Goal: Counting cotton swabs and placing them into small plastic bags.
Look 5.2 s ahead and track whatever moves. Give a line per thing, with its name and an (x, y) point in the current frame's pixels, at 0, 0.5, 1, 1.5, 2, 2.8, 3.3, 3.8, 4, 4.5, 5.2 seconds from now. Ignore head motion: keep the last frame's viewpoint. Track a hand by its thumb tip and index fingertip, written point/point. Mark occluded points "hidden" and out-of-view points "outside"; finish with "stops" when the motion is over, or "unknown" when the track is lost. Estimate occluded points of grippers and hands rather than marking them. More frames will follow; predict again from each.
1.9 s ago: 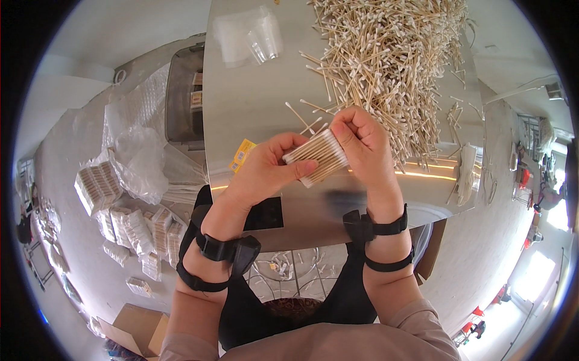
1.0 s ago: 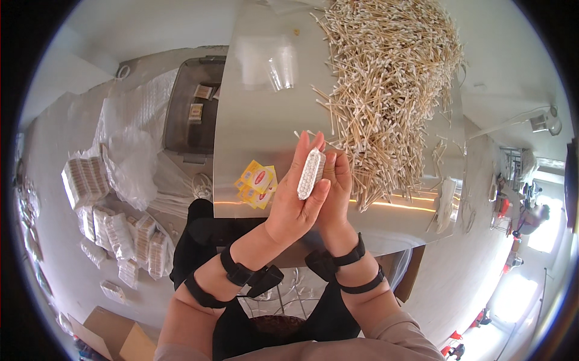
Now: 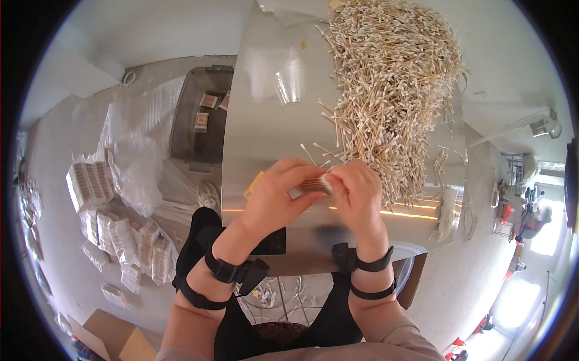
clear bag filled with cotton swabs: (311, 187) (305, 170) (295, 163) (294, 164) (291, 164) (296, 183) (293, 183) (206, 140) (175, 132) (222, 146) hidden
left hand: (316, 186)/(315, 164) (302, 174)/(301, 161) (287, 167)/(281, 162) (283, 159)/(270, 156) (287, 160)/(279, 145) (297, 173)/(297, 168) (281, 165)/(285, 161) (209, 146)/(214, 129) (170, 125)/(173, 119) (220, 144)/(218, 143) (189, 141)/(189, 138)
right hand: (335, 168)/(341, 167) (309, 173)/(312, 167) (301, 167)/(309, 165) (305, 161)/(313, 159) (307, 164)/(307, 160) (305, 176)/(310, 172) (315, 174)/(321, 173) (334, 159)/(331, 159) (330, 164)/(328, 165) (316, 202)/(316, 199) (334, 162)/(337, 156)

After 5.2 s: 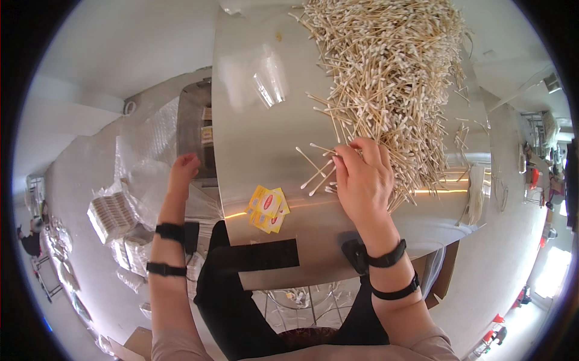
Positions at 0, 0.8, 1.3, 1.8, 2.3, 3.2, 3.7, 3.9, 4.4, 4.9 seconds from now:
small empty clear plastic bag: hidden hidden hidden hidden hidden (246, 74) (239, 76) (204, 96) (319, 284) (306, 163)
left hand: (195, 159)/(195, 156) (292, 177)/(293, 174) (289, 160)/(289, 155) (289, 161)/(287, 157) (281, 169)/(280, 168) (258, 101)/(249, 94) (243, 93)/(233, 97) (206, 100)/(203, 103) (305, 276)/(309, 280) (292, 178)/(291, 177)
right hand: (340, 160)/(341, 153) (329, 176)/(332, 171) (312, 177)/(310, 171) (311, 176)/(310, 170) (324, 170)/(324, 164) (354, 161)/(355, 150) (356, 164)/(355, 156) (357, 162)/(356, 155) (307, 194)/(304, 189) (312, 199)/(315, 189)

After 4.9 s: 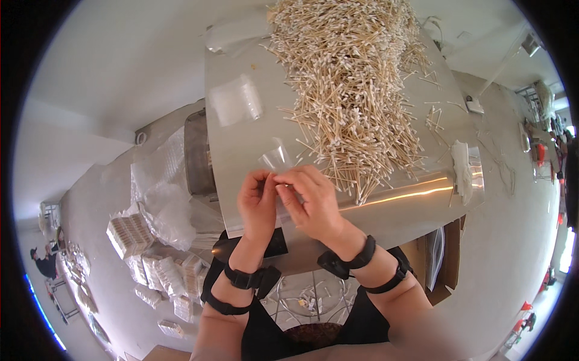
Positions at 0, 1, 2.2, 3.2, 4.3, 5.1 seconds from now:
small empty clear plastic bag: (275, 160) (254, 178) (260, 183) (274, 204) (240, 265) (224, 237)
left hand: (271, 176)/(271, 175) (265, 190)/(260, 195) (269, 196)/(264, 205) (281, 205)/(274, 174) (251, 259)/(235, 249) (221, 235)/(220, 220)
right hand: (283, 187)/(283, 178) (280, 188)/(273, 180) (282, 196)/(278, 193) (282, 202)/(277, 192) (323, 234)/(323, 227) (331, 217)/(332, 209)

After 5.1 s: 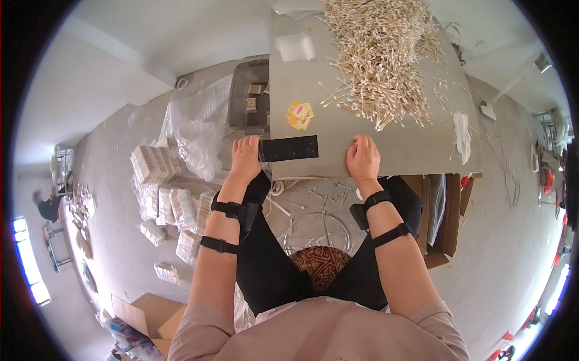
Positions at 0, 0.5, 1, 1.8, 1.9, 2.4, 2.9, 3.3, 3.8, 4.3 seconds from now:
small empty clear plastic bag: (261, 151) (277, 150) (276, 149) (272, 147) (269, 149) (261, 151) stops
small batch of cotton swabs: hidden hidden hidden hidden hidden hidden (348, 106) (337, 116) (336, 118) (339, 114)
left hand: (255, 154)/(258, 139) (268, 160)/(275, 134) (277, 166)/(278, 135) (296, 159)/(288, 133) (298, 153)/(286, 132) (296, 138)/(288, 133) (317, 115)/(317, 110) (323, 110)/(320, 104) (319, 129)/(318, 125) (316, 130)/(315, 127)
right hand: (354, 147)/(356, 139) (353, 147)/(354, 142) (353, 146)/(355, 140) (351, 144)/(354, 138) (350, 144)/(353, 139) (353, 143)/(356, 138) (353, 125)/(359, 119) (346, 137)/(348, 135) (345, 142)/(345, 137) (352, 126)/(348, 123)

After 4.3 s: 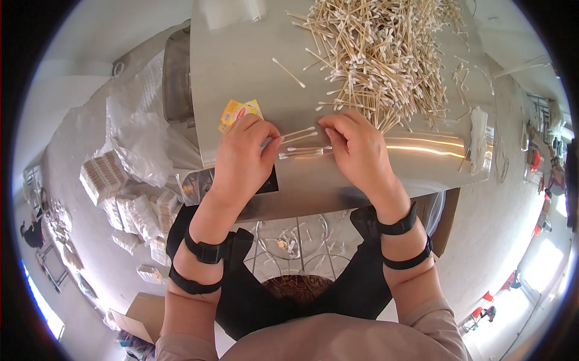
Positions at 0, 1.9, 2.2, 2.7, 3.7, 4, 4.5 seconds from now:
single wooden cotton swab: (289, 73) hidden (319, 140) hidden hidden hidden hidden
left hand: (275, 138)/(272, 135) (273, 118)/(284, 109) (296, 139)/(307, 132) (305, 128)/(318, 114) (271, 158)/(290, 150) (279, 138)/(293, 125) (287, 141)/(303, 132)
right hand: (333, 131)/(327, 125) (316, 132)/(316, 129) (344, 118)/(347, 114) (349, 115)/(359, 114) (334, 132)/(332, 130) (328, 131)/(327, 131) (335, 113)/(349, 110)

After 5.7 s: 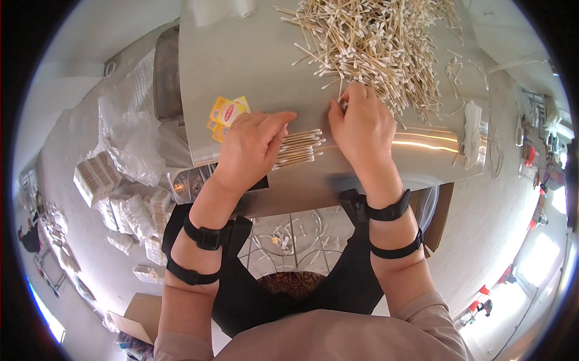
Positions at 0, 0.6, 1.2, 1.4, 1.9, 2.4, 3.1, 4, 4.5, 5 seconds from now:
left hand: (280, 128)/(290, 117) (272, 112)/(283, 99) (277, 122)/(288, 111) (275, 115)/(286, 103) (284, 119)/(295, 104) (253, 138)/(266, 102) (251, 138)/(260, 101) (269, 138)/(284, 101) (271, 135)/(284, 100) unknown
right hand: (333, 104)/(350, 100) (340, 125)/(345, 123) (346, 107)/(357, 109) (344, 116)/(349, 118) (328, 125)/(317, 116) (317, 131)/(313, 111) (330, 131)/(309, 107) (322, 154)/(318, 160) (325, 150)/(318, 154) (325, 145)/(317, 147)

